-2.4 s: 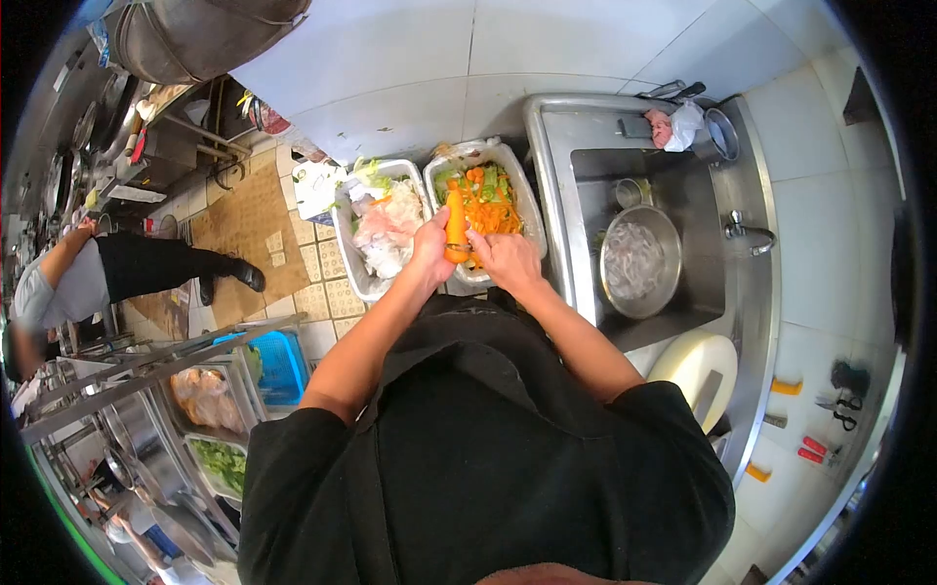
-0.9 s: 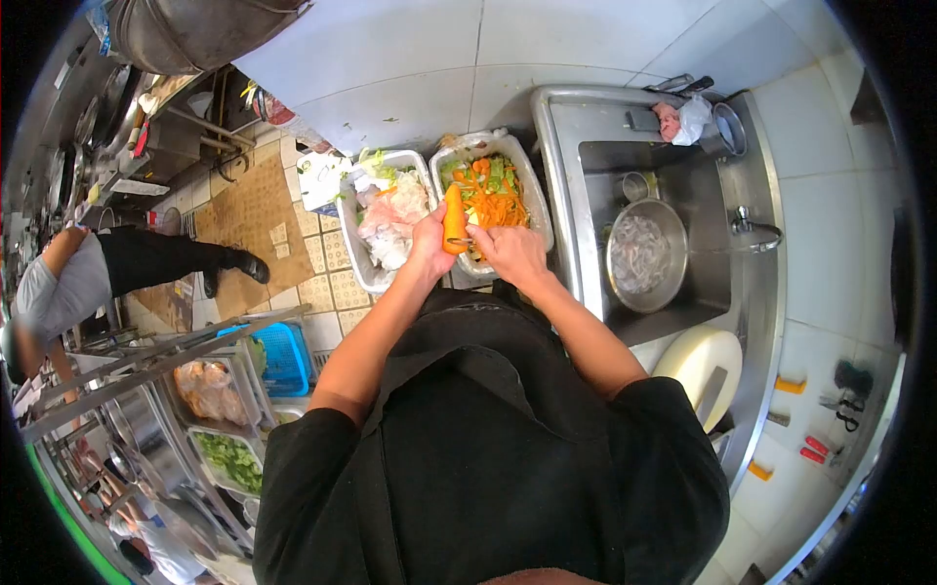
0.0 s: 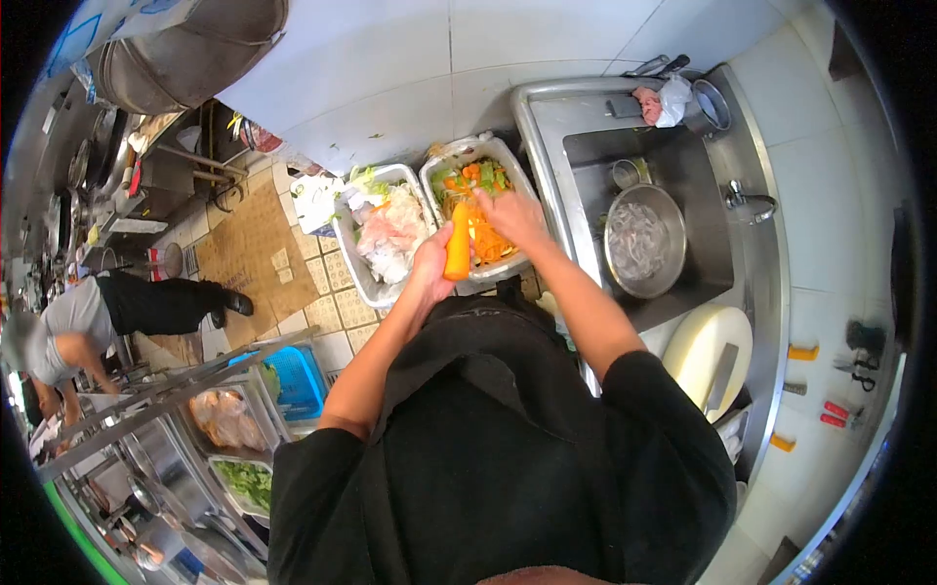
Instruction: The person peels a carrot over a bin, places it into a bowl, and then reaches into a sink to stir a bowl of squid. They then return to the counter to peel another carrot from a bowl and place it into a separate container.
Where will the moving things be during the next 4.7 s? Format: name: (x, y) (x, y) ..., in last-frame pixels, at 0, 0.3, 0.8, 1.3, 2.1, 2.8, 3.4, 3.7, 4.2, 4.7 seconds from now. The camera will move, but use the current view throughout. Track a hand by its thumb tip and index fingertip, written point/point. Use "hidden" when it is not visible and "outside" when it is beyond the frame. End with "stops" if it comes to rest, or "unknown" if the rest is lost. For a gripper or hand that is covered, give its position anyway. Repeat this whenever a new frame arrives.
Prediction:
tapered orange carrot: (458, 243) (456, 234) (654, 394) (659, 502) hidden hidden hidden hidden hidden hidden
tapered orange carrot: hidden hidden (632, 459) (632, 459) (662, 431) (465, 242) (452, 245) (462, 256) (452, 240) (470, 248)
metal vegetable peeler: hidden hidden hidden hidden hidden (490, 289) (464, 266) (473, 217) (470, 252) (499, 183)
left hand: (448, 224)/(464, 229) (457, 227)/(450, 207) (550, 305)/(562, 282) (576, 293)/(580, 280) (515, 301)/(518, 285) (449, 231)/(467, 227) (433, 231)/(453, 229) (445, 236)/(466, 241) (438, 221)/(455, 222) (461, 230)/(478, 236)
right hand: (477, 199)/(502, 212) (513, 171)/(517, 200) (656, 388)/(647, 385) (664, 466)/(654, 475) (676, 431)/(684, 437) (485, 275)/(486, 288) (472, 258)/(496, 269) (478, 206)/(497, 225) (480, 242)/(500, 258) (500, 176)/(520, 200)

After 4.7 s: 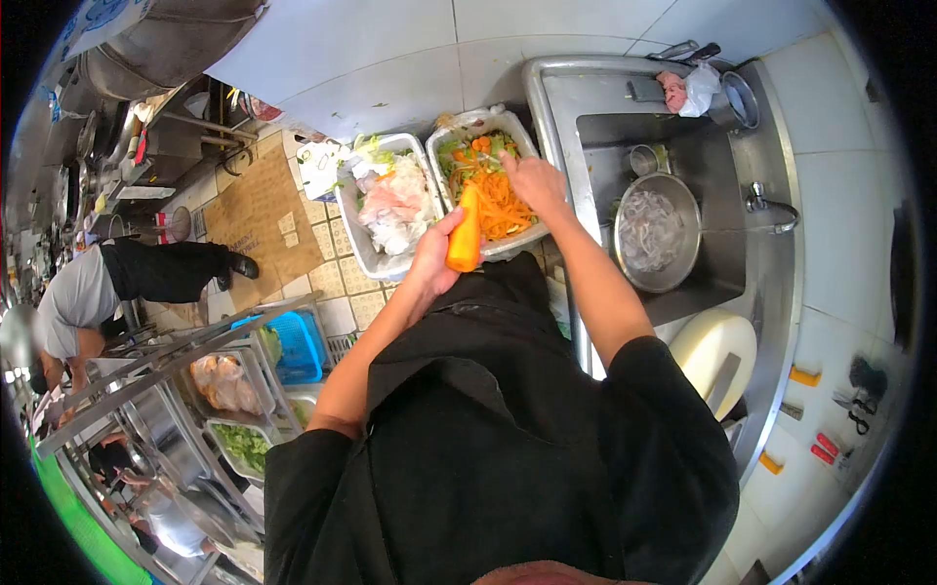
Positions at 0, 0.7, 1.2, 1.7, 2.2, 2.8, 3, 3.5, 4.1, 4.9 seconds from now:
tapered orange carrot: (466, 230) (471, 235) (458, 212) (460, 224) (449, 209) (462, 220) (457, 212) (461, 213) (453, 214) (452, 219)
metal vegetable peeler: (501, 162) (481, 200) (467, 228) (473, 196) (468, 216) (494, 180) (501, 169) (472, 206) (462, 230) (470, 216)
left hand: (455, 211)/(473, 218) (458, 212)/(478, 218) (443, 197)/(461, 196) (447, 207)/(465, 210) (432, 194)/(451, 194) (453, 202)/(471, 209) (445, 195)/(462, 198) (447, 195)/(464, 200) (437, 200)/(455, 200) (437, 203)/(457, 204)
right hand: (501, 156)/(523, 182) (492, 168)/(516, 193) (475, 219)/(497, 235) (479, 190)/(499, 208) (476, 203)/(497, 222) (507, 145)/(527, 172) (509, 163)/(519, 186) (479, 197)/(500, 215) (470, 218)/(491, 233) (477, 205)/(499, 225)

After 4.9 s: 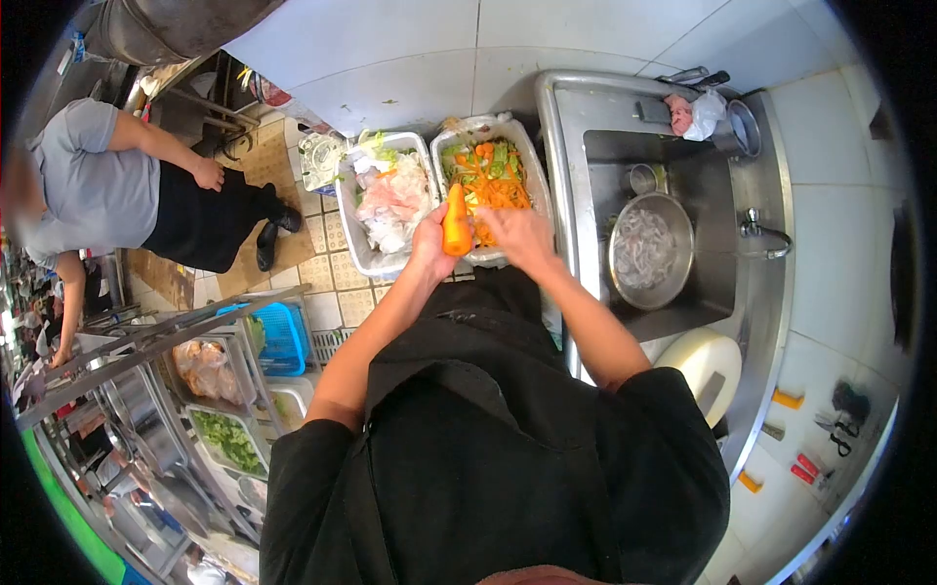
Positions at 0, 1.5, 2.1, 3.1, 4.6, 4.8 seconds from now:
tapered orange carrot: (455, 221) (454, 215) (462, 221) (627, 412) hidden hidden
tapered orange carrot: hidden hidden hidden hidden (545, 260) (502, 239)
metal vegetable peeler: (476, 219) (496, 166) hidden hidden (567, 298) (531, 262)
left hand: (443, 203)/(462, 206) (442, 198)/(462, 201) (470, 221)/(468, 197) (556, 310)/(557, 300) (543, 234)/(558, 243) (490, 213)/(510, 219)
right hand: (484, 208)/(503, 230) (501, 157)/(520, 188) (543, 156)/(558, 182) (618, 413)/(612, 405) (548, 285)/(550, 290) (548, 273)/(548, 281)

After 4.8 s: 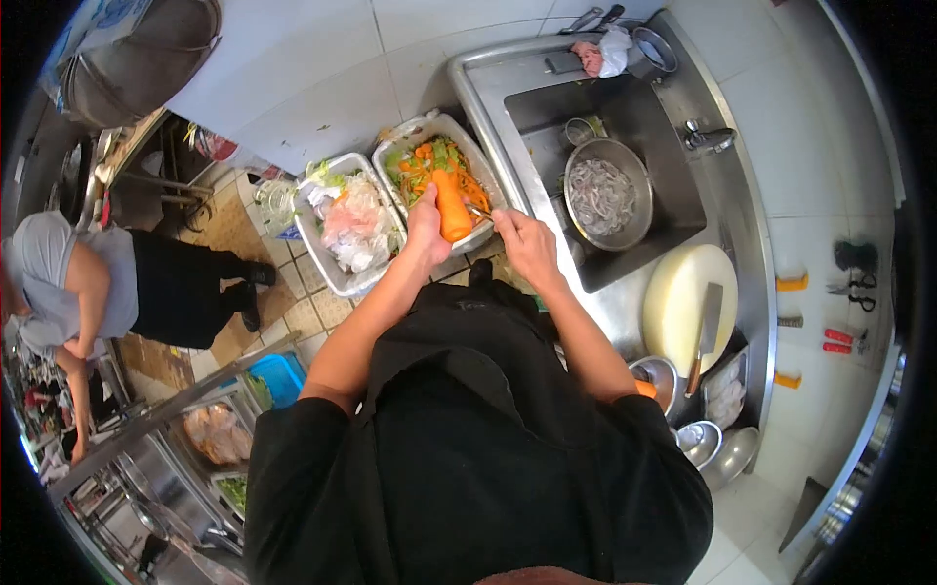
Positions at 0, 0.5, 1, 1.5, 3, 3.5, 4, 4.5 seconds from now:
tapered orange carrot: (449, 206) (437, 224) (421, 223) (417, 219) (409, 205) (414, 205) (417, 221) (409, 210)
metal vegetable peeler: (479, 212) (450, 238) (439, 235) (428, 232) (445, 164) (423, 214) (421, 218) (419, 222)
left hand: (430, 184)/(451, 187) (419, 208)/(436, 208) (408, 205)/(422, 208) (403, 201)/(420, 201) (395, 190)/(411, 189) (398, 194)/(414, 191) (403, 204)/(419, 206) (395, 198)/(409, 193)
right hand: (495, 214)/(502, 227) (455, 228)/(477, 240) (459, 167)/(478, 191) (430, 221)/(451, 233) (443, 170)/(457, 169) (430, 207)/(451, 219) (430, 155)/(456, 173) (424, 211)/(450, 225)

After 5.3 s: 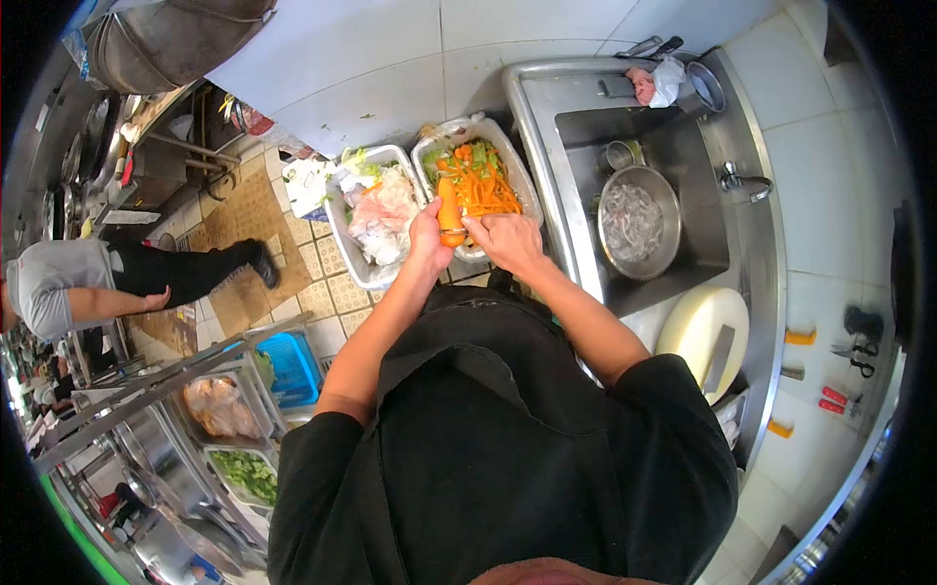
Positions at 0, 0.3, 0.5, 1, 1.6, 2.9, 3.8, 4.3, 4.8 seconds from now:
tapered orange carrot: (449, 212) (458, 234) (454, 229) (450, 228) (451, 219) (450, 207) (623, 257) (657, 484) hidden
metal vegetable peeler: (460, 231) (460, 230) (461, 230) (461, 229) (464, 238) hidden hidden hidden (637, 447)
left hand: (435, 200)/(449, 197) (447, 216)/(461, 218) (443, 214)/(459, 215) (437, 214)/(453, 214) (436, 206)/(452, 204) (443, 195)/(458, 192) (621, 242)/(623, 245) (597, 259)/(593, 255) (595, 265)/(592, 258)
right hand: (468, 222)/(490, 238) (473, 182)/(500, 202) (487, 150)/(509, 172) (467, 222)/(491, 234) (471, 228)/(493, 244) (494, 132)/(514, 155) (610, 279)/(616, 264) (667, 490)/(653, 481) (628, 452)/(640, 452)

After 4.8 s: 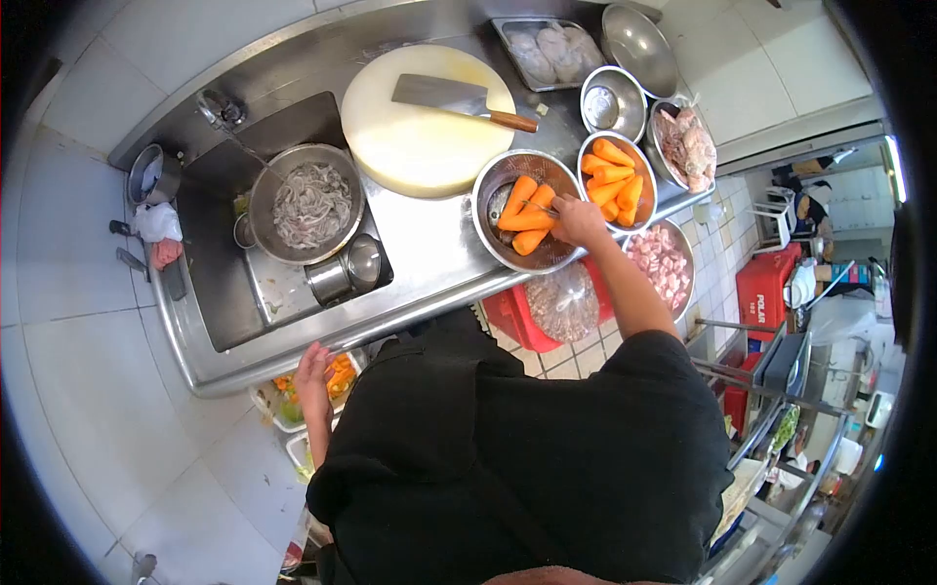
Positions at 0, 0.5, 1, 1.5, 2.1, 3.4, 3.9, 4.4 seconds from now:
long orange carrot: (527, 221) (422, 259) (295, 214) (318, 202) (234, 300) (276, 485) (291, 483) (308, 502)
metal vegetable peeler: (553, 214) (456, 228) (443, 228) (461, 291) (374, 251) (294, 486) (311, 481) (267, 433)
left hand: (319, 353)/(318, 342) (346, 336)/(356, 322) (383, 225)/(372, 212) (331, 198)/(328, 215) (234, 302)/(245, 291) (274, 481)/(274, 467) (290, 477)/(289, 465) (303, 491)/(309, 476)
right hand: (559, 228)/(561, 207) (455, 235)/(465, 233) (440, 235)/(441, 232) (447, 300)/(452, 300) (365, 279)/(384, 286) (285, 489)/(304, 464) (298, 483)/(318, 458) (260, 437)/(279, 411)

